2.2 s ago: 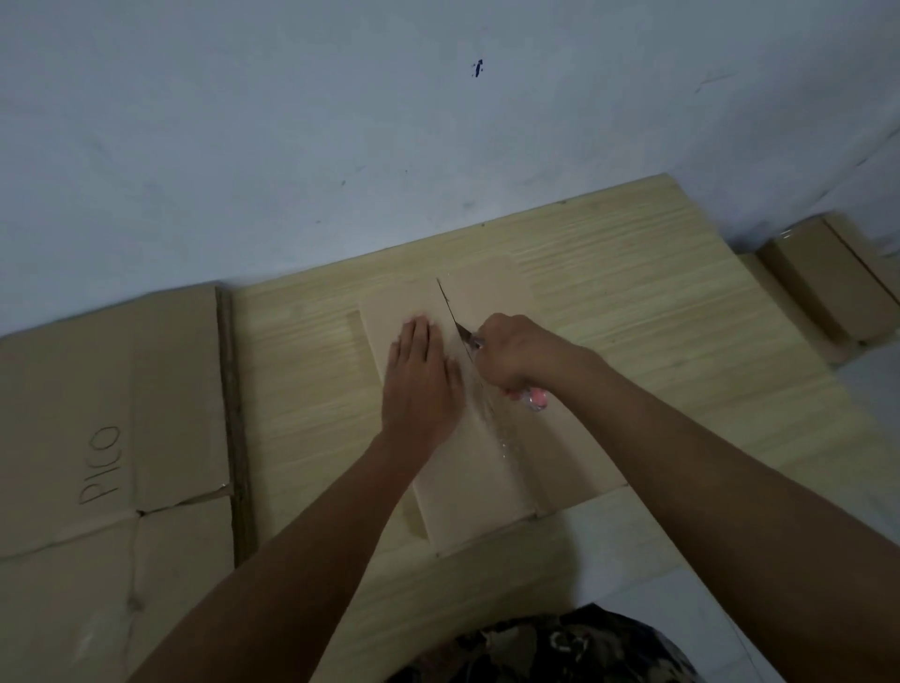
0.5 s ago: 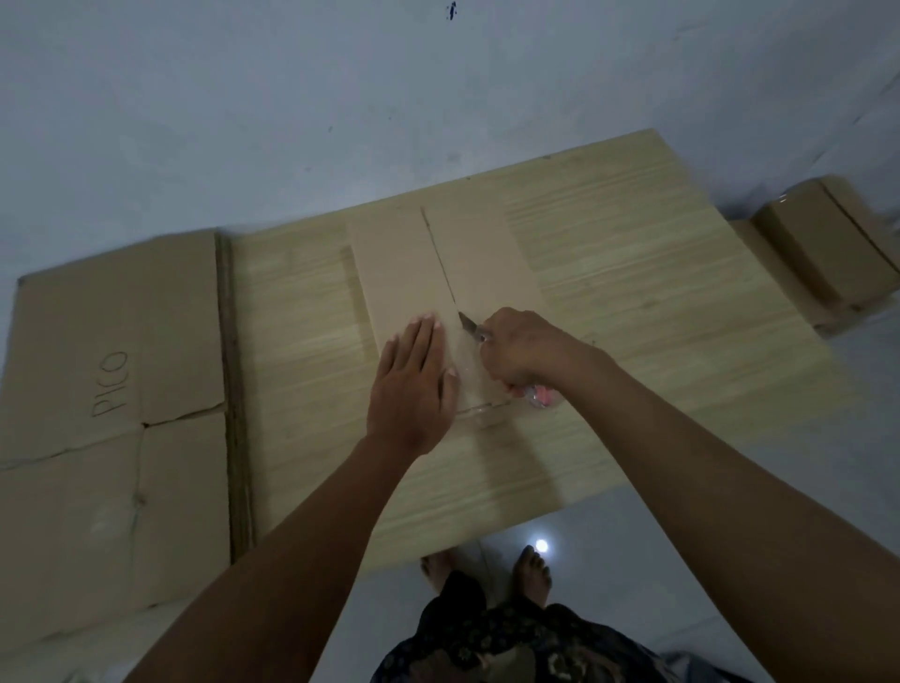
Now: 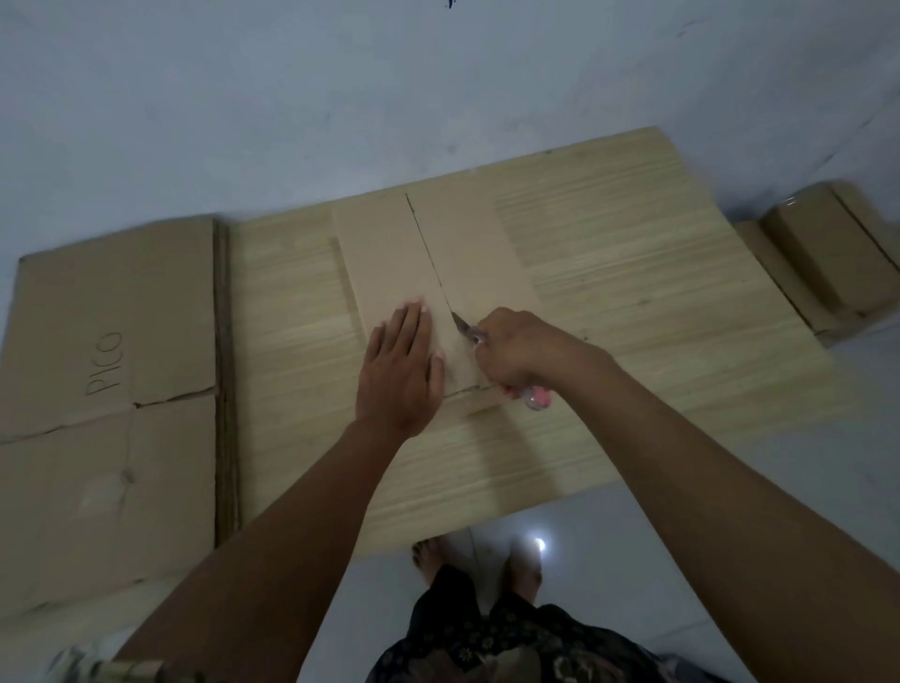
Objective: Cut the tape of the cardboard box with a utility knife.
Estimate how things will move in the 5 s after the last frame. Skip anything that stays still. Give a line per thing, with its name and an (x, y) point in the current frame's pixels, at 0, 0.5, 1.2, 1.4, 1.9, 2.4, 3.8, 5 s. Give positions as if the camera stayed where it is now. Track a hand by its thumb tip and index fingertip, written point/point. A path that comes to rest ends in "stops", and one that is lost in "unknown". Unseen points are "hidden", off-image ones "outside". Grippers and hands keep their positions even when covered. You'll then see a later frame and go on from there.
small brown cardboard box: (439, 296) (443, 287) (447, 279) (440, 276) (450, 278) (451, 278) (449, 281) (429, 268)
clear and pink utility knife: (495, 355) (508, 369) (513, 378) (508, 377) (513, 387) (519, 388) (515, 395) (497, 401)
left hand: (434, 356)/(420, 314) (434, 346)/(422, 304) (435, 332)/(425, 293) (433, 328)/(420, 290) (436, 326)/(426, 287) (459, 375)/(430, 301) (448, 365)/(433, 317) (439, 342)/(426, 318)
right hand: (496, 355)/(492, 369) (514, 374)/(507, 374) (504, 370)/(492, 380) (498, 362)/(489, 372) (507, 379)/(500, 384) (510, 381)/(501, 389) (512, 393)/(504, 405) (494, 381)/(479, 382)

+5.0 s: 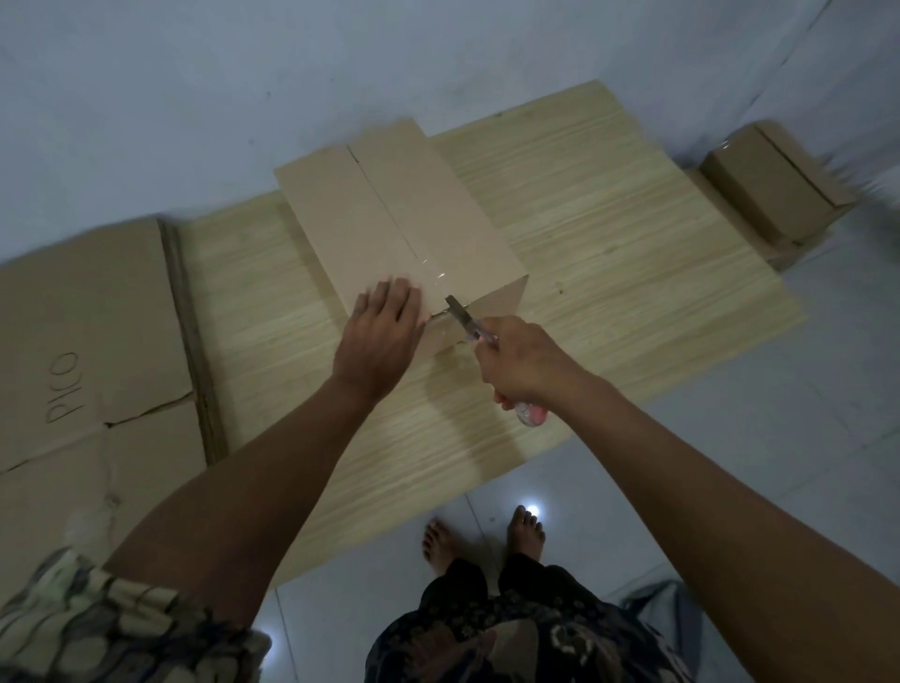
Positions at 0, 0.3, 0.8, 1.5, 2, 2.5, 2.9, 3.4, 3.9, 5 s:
small brown cardboard box: (402, 237) (400, 236) (395, 236) (392, 240) (391, 237) (398, 238) (411, 240) (416, 242) (415, 244) (423, 251)
clear and pink utility knife: (491, 356) (488, 356) (486, 352) (496, 327) (454, 283) (461, 304) (478, 335) (481, 349) (497, 372) (494, 394)
left hand: (424, 309)/(405, 289) (421, 311)/(403, 289) (413, 315)/(401, 285) (409, 291)/(387, 268) (397, 285)/(383, 249) (400, 286)/(387, 250) (403, 285)/(391, 248) (406, 287)/(393, 248) (405, 284)/(388, 246) (423, 343)/(414, 305)
right hand: (485, 336)/(470, 341) (476, 335)/(463, 341) (473, 329)/(465, 341) (482, 315)/(480, 334) (448, 268)/(441, 277) (457, 293)/(455, 299) (479, 330)/(475, 338) (485, 346)/(478, 360) (492, 351)/(480, 366) (495, 386)/(488, 393)

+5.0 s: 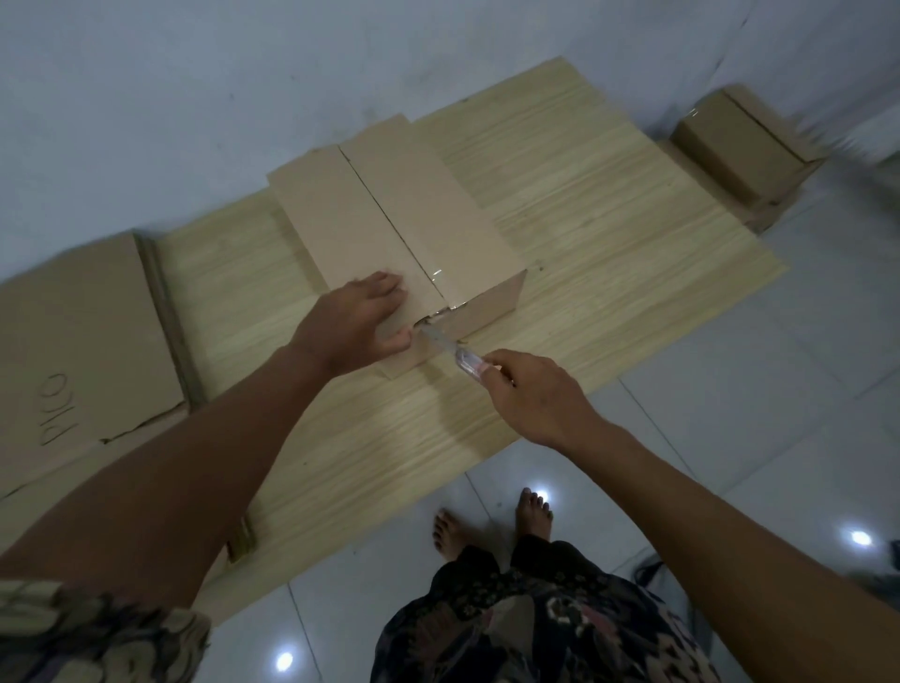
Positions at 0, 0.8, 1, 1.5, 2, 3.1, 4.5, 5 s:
small brown cardboard box: (398, 237) (397, 234) (397, 233) (394, 231) (397, 225) (404, 232) (406, 284) (418, 291)
clear and pink utility knife: (481, 370) (491, 361) (485, 357) (490, 347) (500, 337) (549, 338) (486, 157) (534, 174)
left hand: (407, 328)/(395, 293) (411, 324)/(394, 273) (411, 324)/(394, 275) (414, 320)/(393, 280) (434, 286)/(400, 250) (427, 287)/(401, 246) (421, 186)/(365, 169) (453, 175)/(408, 182)
right hand: (481, 362)/(476, 370) (468, 335)/(475, 375) (461, 319)/(471, 366) (476, 315)/(482, 364) (480, 299)/(490, 349) (539, 310)/(542, 356) (474, 141)/(462, 152) (532, 170)/(505, 159)

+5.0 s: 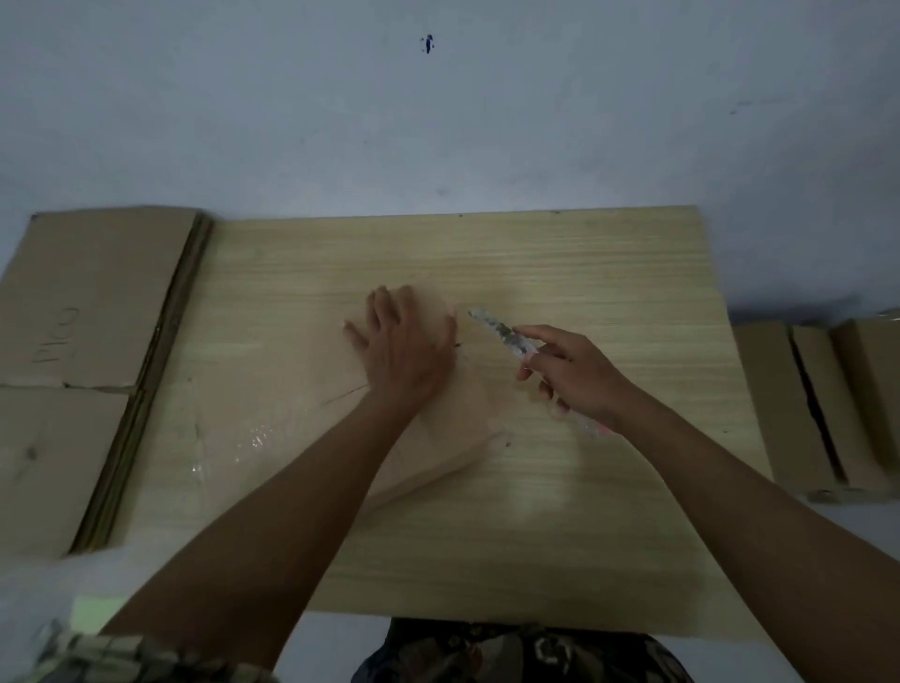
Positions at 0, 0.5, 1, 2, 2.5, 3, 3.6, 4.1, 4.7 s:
small brown cardboard box: (345, 415) (326, 385) (322, 380) (320, 383) (318, 381) (315, 390) (310, 393) (304, 397) (304, 399)
clear and pink utility knife: (532, 359) (520, 371) (512, 374) (499, 396) (501, 407) (480, 410) (472, 445) (508, 452) hidden
left hand: (448, 315)/(408, 295) (421, 323)/(411, 295) (421, 326)/(411, 295) (427, 333)/(419, 298) (422, 331)/(416, 313) (418, 369)/(422, 332) (414, 372)/(421, 330) (413, 379)/(420, 331) (364, 394)/(349, 375)
right hand: (528, 357)/(511, 326) (519, 368)/(498, 341) (504, 372)/(477, 348) (485, 385)/(478, 405) (488, 396)/(493, 420) (469, 397)/(470, 421) (463, 427)/(477, 457) (507, 438)/(484, 423) (460, 377)/(463, 357)

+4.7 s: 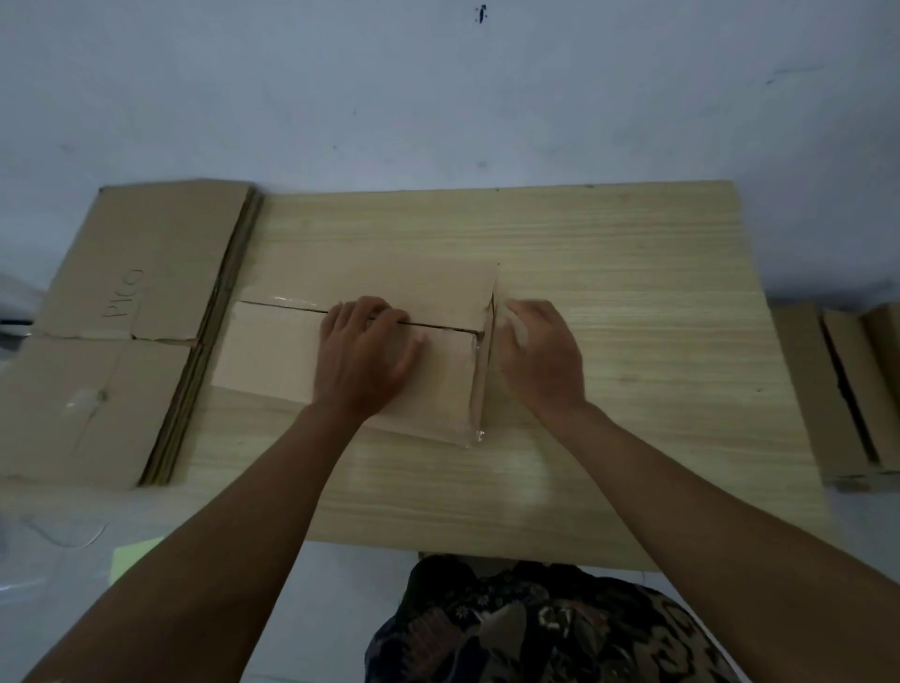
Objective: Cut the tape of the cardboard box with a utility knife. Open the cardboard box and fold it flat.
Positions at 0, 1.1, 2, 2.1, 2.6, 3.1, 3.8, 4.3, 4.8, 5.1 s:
small brown cardboard box: (360, 338) (379, 312) (374, 331) (365, 325) (335, 333) (349, 328) (370, 317) (373, 312) (359, 324) (358, 353)
left hand: (416, 334)/(399, 320) (423, 339)/(400, 337) (361, 334)/(347, 328) (330, 322)/(320, 317) (208, 372)/(191, 330) (285, 350)/(228, 336) (290, 324)/(302, 325) (319, 290)/(284, 241) (345, 267)/(362, 234) (350, 260)/(367, 235)
right hand: (506, 321)/(507, 304) (506, 236)/(501, 226) (480, 324)/(484, 317) (481, 331)/(481, 325) (459, 335)/(462, 336) (423, 309)/(477, 304) (429, 292)/(454, 292) (354, 306)/(380, 324) (304, 352)/(373, 346) (276, 450)/(341, 414)

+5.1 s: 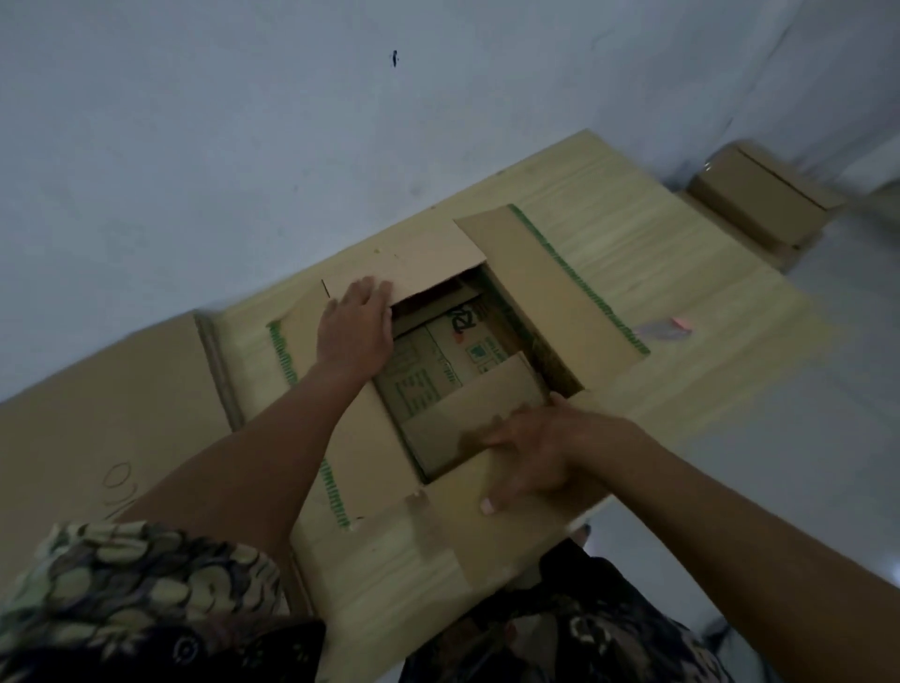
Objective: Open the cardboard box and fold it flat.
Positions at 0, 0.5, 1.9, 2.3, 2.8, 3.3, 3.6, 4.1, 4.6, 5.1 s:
small brown cardboard box: (457, 377) (452, 370) (455, 353) (437, 362) (456, 300) (457, 329) (460, 373) (461, 359) (466, 362) (463, 376)
left hand: (383, 310)/(380, 283) (382, 320)/(397, 285) (349, 287)/(341, 290) (312, 318)/(307, 326) (312, 248)/(299, 232) (424, 256)/(426, 245) (393, 344)/(386, 317) (348, 388)/(350, 363) (508, 370)/(412, 293) (530, 379)/(493, 316)
right hand: (476, 491)/(479, 437) (465, 431)/(497, 433) (543, 388)/(602, 363) (550, 372)/(584, 337) (604, 276)/(611, 291) (545, 341)/(537, 307) (601, 287)/(589, 321) (573, 304)/(569, 290) (574, 303)/(559, 277) (539, 333)/(498, 328)

